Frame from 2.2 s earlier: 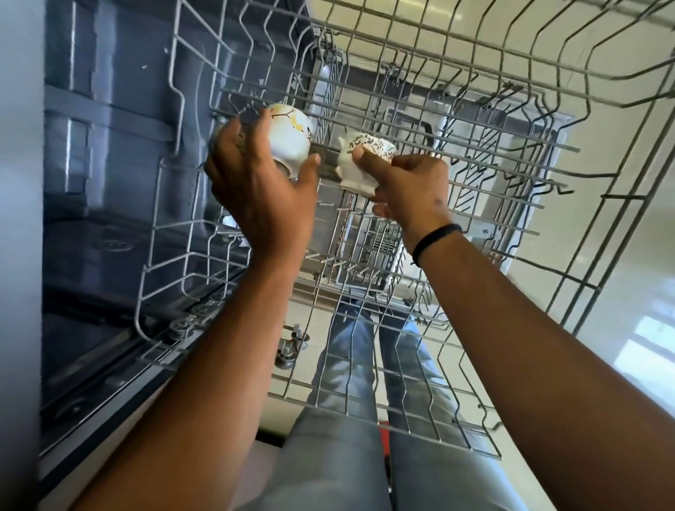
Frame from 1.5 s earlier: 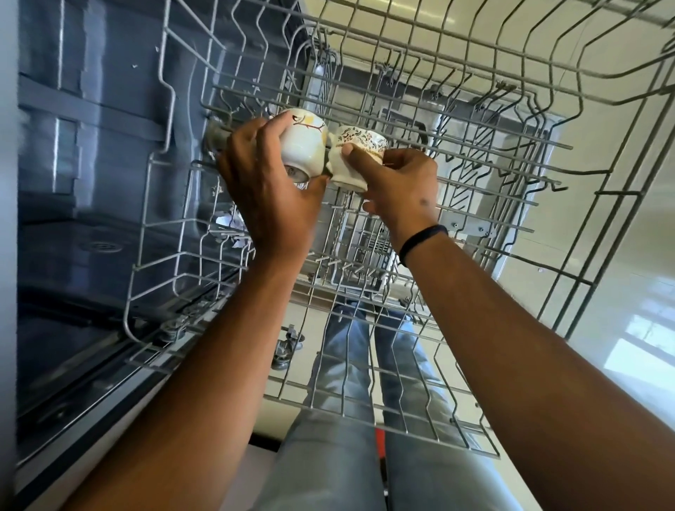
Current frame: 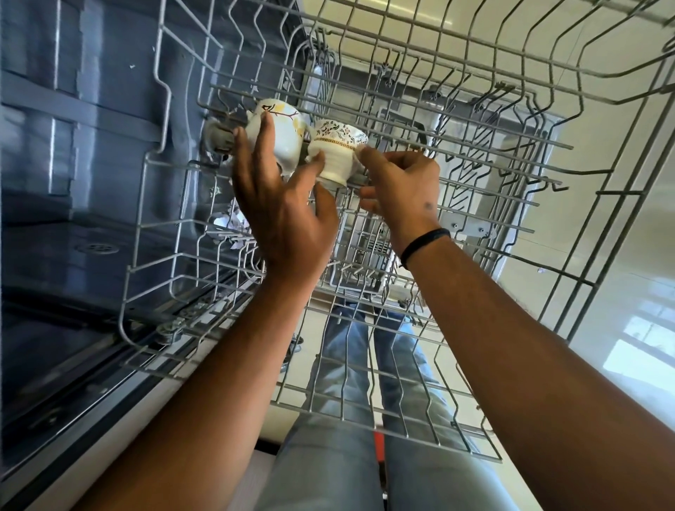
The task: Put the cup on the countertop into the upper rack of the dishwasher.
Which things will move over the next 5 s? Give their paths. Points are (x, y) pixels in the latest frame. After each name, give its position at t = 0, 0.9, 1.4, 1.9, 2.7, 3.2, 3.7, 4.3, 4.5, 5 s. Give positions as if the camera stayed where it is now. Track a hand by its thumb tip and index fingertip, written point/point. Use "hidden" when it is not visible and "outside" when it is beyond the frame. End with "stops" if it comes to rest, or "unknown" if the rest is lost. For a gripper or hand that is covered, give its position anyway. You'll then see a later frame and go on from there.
left hand: (314, 182)/(316, 157) (334, 184)/(294, 130) unknown
right hand: (356, 152)/(367, 167) (345, 92)/(377, 119) unknown

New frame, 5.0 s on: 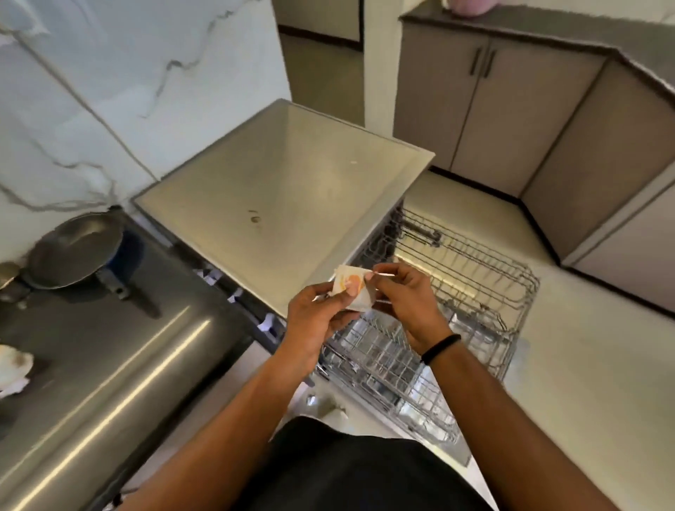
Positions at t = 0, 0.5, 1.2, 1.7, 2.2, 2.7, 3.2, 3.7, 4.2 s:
white cup with orange flower: (353, 288) (419, 301) (427, 305) (424, 304) (424, 302) stops
left hand: (354, 289)/(344, 288) (418, 305)/(409, 294) (426, 303)/(422, 305) (419, 298)/(417, 300) (416, 298)/(412, 296) (419, 288)/(415, 289) (417, 262)/(419, 264) (304, 260)/(307, 262) (18, 356)/(26, 353)
right hand: (370, 280)/(371, 275) (416, 300)/(433, 296) (425, 301)/(439, 304) (425, 295)/(434, 304) (426, 294)/(433, 304) (435, 295)/(442, 300) (434, 256)/(435, 261) (317, 250)/(316, 253) (26, 328)/(32, 335)

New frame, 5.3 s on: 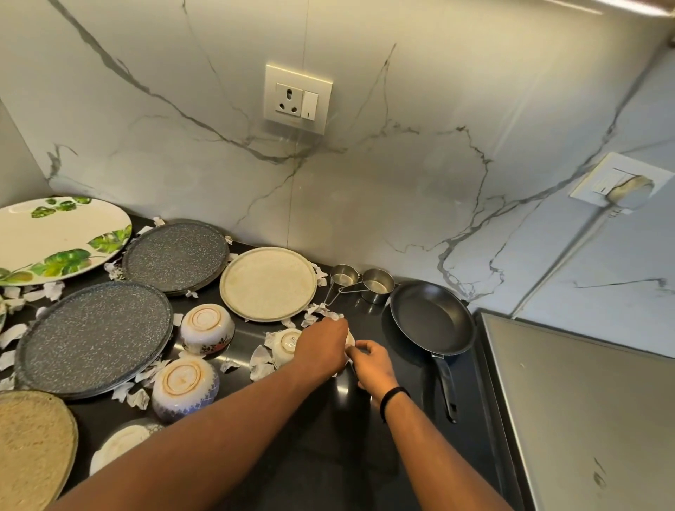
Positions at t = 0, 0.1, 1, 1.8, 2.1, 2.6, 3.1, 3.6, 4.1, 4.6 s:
white cup with orange flower: (346, 342) (346, 341) (446, 378) outside outside outside outside outside outside outside
left hand: (343, 351)/(341, 327) (343, 350)/(343, 325) (464, 401)/(436, 349) outside outside outside outside outside outside outside
right hand: (347, 344)/(348, 343) (349, 343)/(349, 341) (456, 368)/(460, 363) outside outside outside outside outside outside outside

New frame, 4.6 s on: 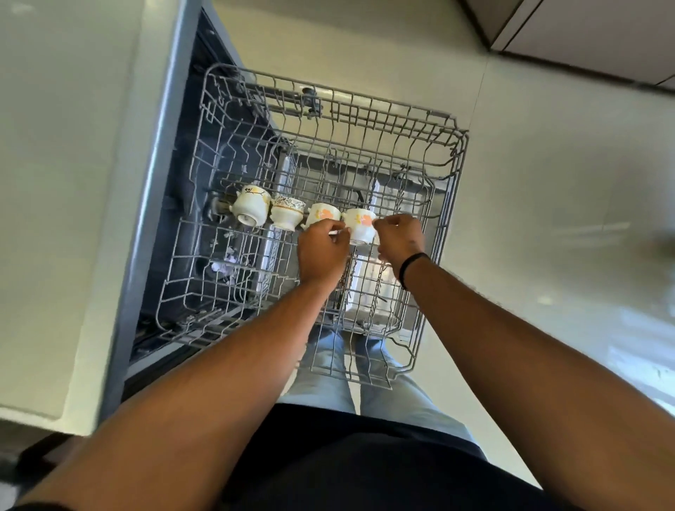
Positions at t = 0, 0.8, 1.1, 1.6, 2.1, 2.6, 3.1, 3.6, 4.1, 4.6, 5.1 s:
white cup with yellow branch pattern: outside outside outside outside outside outside outside (5, 488) (352, 327) (389, 261) (391, 239)
left hand: (346, 227)/(344, 225) (53, 328)/(68, 335) outside outside outside outside outside outside (332, 351)/(330, 321) (399, 286)/(385, 259) (397, 251)/(391, 249)
right hand: (372, 221)/(377, 223) (50, 295)/(50, 308) outside outside outside outside outside outside (343, 349)/(351, 330) (377, 262)/(403, 257) (385, 240)/(405, 239)

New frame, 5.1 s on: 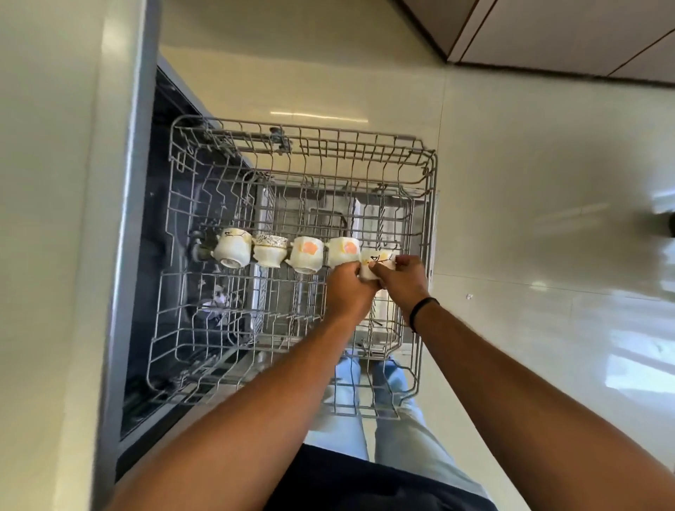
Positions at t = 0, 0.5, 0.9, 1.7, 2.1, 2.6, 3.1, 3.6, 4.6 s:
left hand: (384, 277)/(377, 275) (376, 271)/(378, 279) (374, 266)/(379, 277) (372, 266)/(353, 253) (355, 284)/(335, 273) (121, 456)/(115, 443) outside outside outside
right hand: (371, 266)/(391, 260) (371, 257)/(390, 260) (376, 256)/(396, 255) (384, 262)/(399, 249) (359, 287)/(359, 286) (127, 435)/(144, 443) outside outside outside

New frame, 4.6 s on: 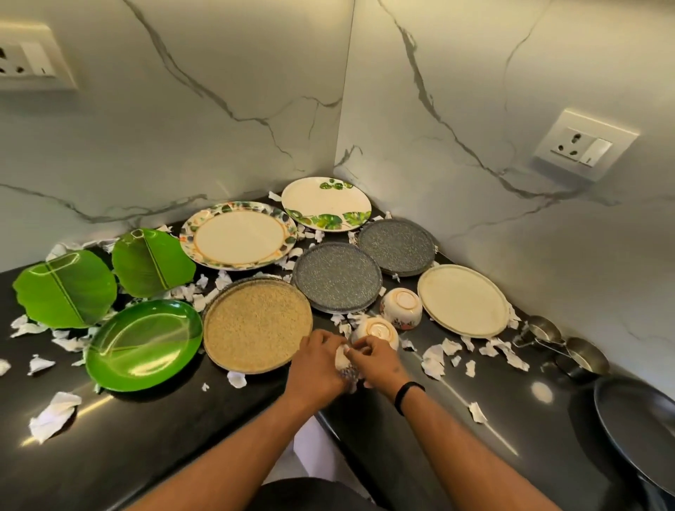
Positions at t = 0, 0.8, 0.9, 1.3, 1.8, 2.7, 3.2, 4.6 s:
bowl with dark honeycomb pattern: (346, 365) (363, 321) (382, 323) (518, 424) outside outside outside outside
left hand: (355, 383)/(346, 340) (376, 345)/(367, 298) (397, 347)/(387, 299) (523, 420)/(513, 381) outside outside outside outside
right hand: (343, 348)/(350, 348) (374, 306)/(378, 305) (398, 310)/(403, 308) (553, 413)/(545, 419) outside outside outside outside

